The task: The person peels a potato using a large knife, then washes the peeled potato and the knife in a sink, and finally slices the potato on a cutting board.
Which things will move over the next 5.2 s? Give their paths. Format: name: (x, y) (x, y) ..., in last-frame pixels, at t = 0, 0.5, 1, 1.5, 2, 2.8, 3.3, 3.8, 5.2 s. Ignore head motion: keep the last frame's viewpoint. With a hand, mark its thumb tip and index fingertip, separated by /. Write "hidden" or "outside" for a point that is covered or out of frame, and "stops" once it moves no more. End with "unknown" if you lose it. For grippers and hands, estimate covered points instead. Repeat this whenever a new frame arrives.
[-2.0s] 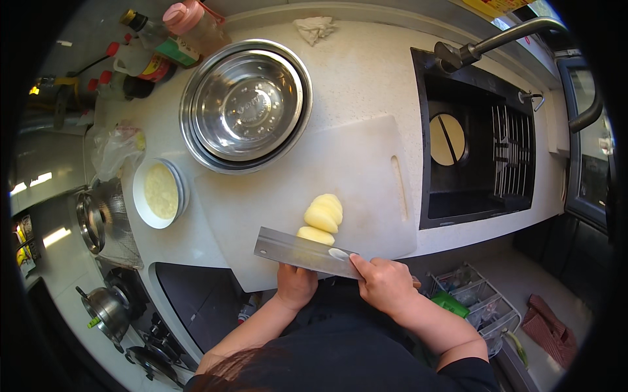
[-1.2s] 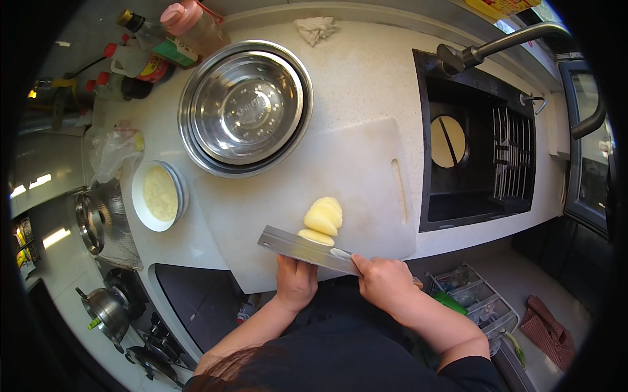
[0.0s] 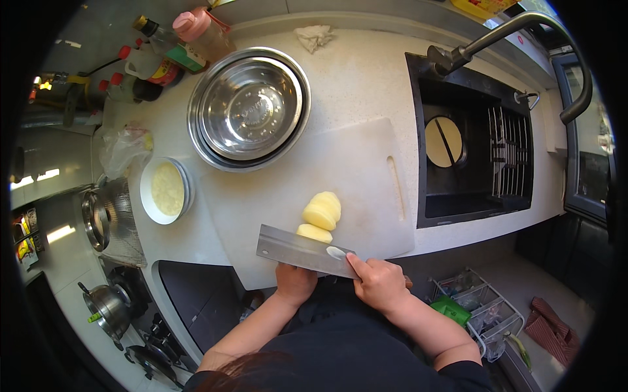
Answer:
steel cleaver: (309, 253) (310, 251) (333, 256) (310, 240) (303, 240) (324, 255) (314, 245) (299, 229) (333, 256)
right hand: (357, 274)/(351, 256) (358, 271)/(348, 255) (378, 276)/(373, 264) (358, 262)/(353, 255) (350, 260)/(341, 247) (371, 277)/(366, 262) (361, 267)/(356, 257) (343, 251)/(342, 246) (375, 277)/(371, 266)

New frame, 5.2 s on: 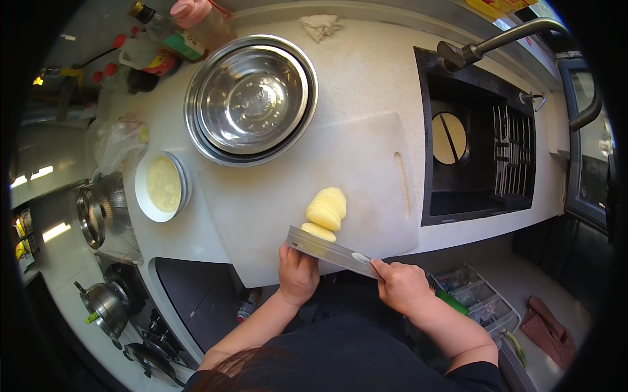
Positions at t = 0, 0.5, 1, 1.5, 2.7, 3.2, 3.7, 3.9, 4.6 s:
steel cleaver: (337, 255) (313, 235) (320, 252) (322, 252) (298, 225) (311, 252) (310, 251) (310, 250) (317, 248)
right hand: (380, 276)/(376, 265) (360, 260)/(359, 255) (368, 274)/(361, 259) (369, 277)/(363, 261) (343, 250)/(341, 244) (360, 275)/(352, 258) (360, 274)/(352, 258) (359, 273)/(352, 258) (364, 272)/(361, 262)

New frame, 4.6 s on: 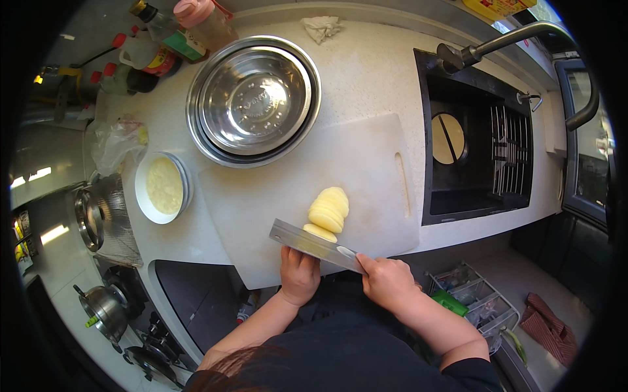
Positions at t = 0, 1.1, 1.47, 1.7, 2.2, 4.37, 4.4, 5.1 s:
steel cleaver: (320, 248) (316, 252) (317, 252) (332, 255) (307, 236) (301, 229) (299, 228) (311, 251)
right hand: (366, 271)/(363, 262) (363, 275)/(356, 259) (365, 274)/(359, 260) (374, 279)/(370, 265) (352, 264)/(350, 256) (344, 258)/(339, 246) (342, 256)/(337, 244) (357, 274)/(352, 260)

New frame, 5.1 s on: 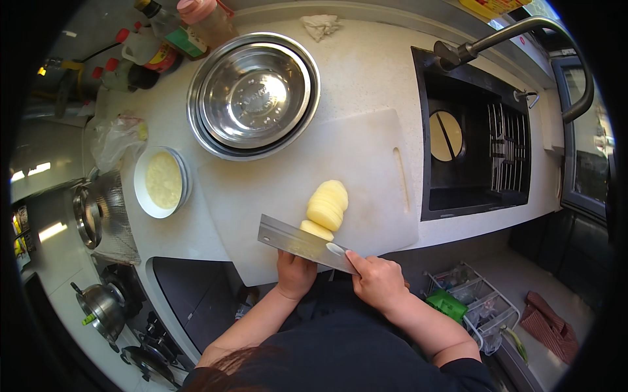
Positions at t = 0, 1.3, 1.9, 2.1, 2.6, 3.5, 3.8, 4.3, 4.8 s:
steel cleaver: (309, 246) (300, 229) (310, 248) (323, 251) (310, 241) (311, 249) (311, 249) (328, 253) (305, 233)
right hand: (355, 269)/(350, 254) (342, 253)/(338, 241) (358, 271)/(352, 255) (368, 274)/(362, 261) (357, 267)/(352, 254) (358, 270)/(352, 258) (358, 269)/(354, 258) (373, 276)/(368, 266) (348, 259)/(346, 255)

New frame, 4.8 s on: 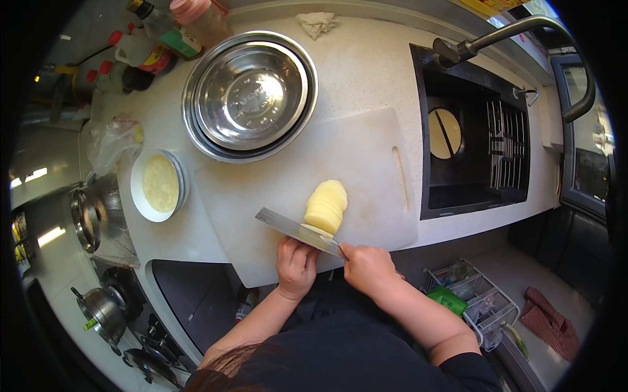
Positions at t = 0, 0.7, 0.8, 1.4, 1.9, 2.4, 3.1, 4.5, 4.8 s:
steel cleaver: (304, 234) (309, 249) (309, 249) (310, 250) (310, 249) (329, 254) (303, 232) (316, 252) (328, 254)
right hand: (348, 260)/(346, 255) (358, 274)/(353, 257) (357, 270)/(351, 258) (360, 271)/(352, 257) (359, 270)/(352, 257) (374, 278)/(366, 264) (347, 258)/(342, 250) (363, 276)/(356, 262) (371, 277)/(365, 264)

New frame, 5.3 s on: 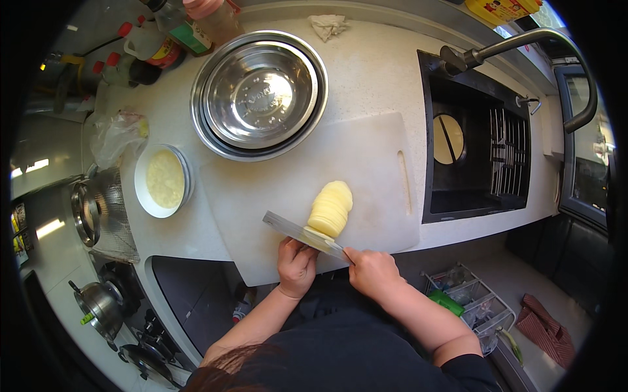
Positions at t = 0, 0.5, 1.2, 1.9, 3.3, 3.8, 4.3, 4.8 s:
steel cleaver: (310, 238) (310, 250) (315, 253) (315, 247) (317, 254) (316, 254) (316, 250) (301, 235)
right hand: (353, 264)/(350, 257) (357, 273)/(350, 258) (361, 273)/(355, 260) (360, 272)/(355, 262) (362, 275)/(355, 260) (361, 276)/(355, 261) (361, 275)/(355, 263) (345, 260)/(341, 255)

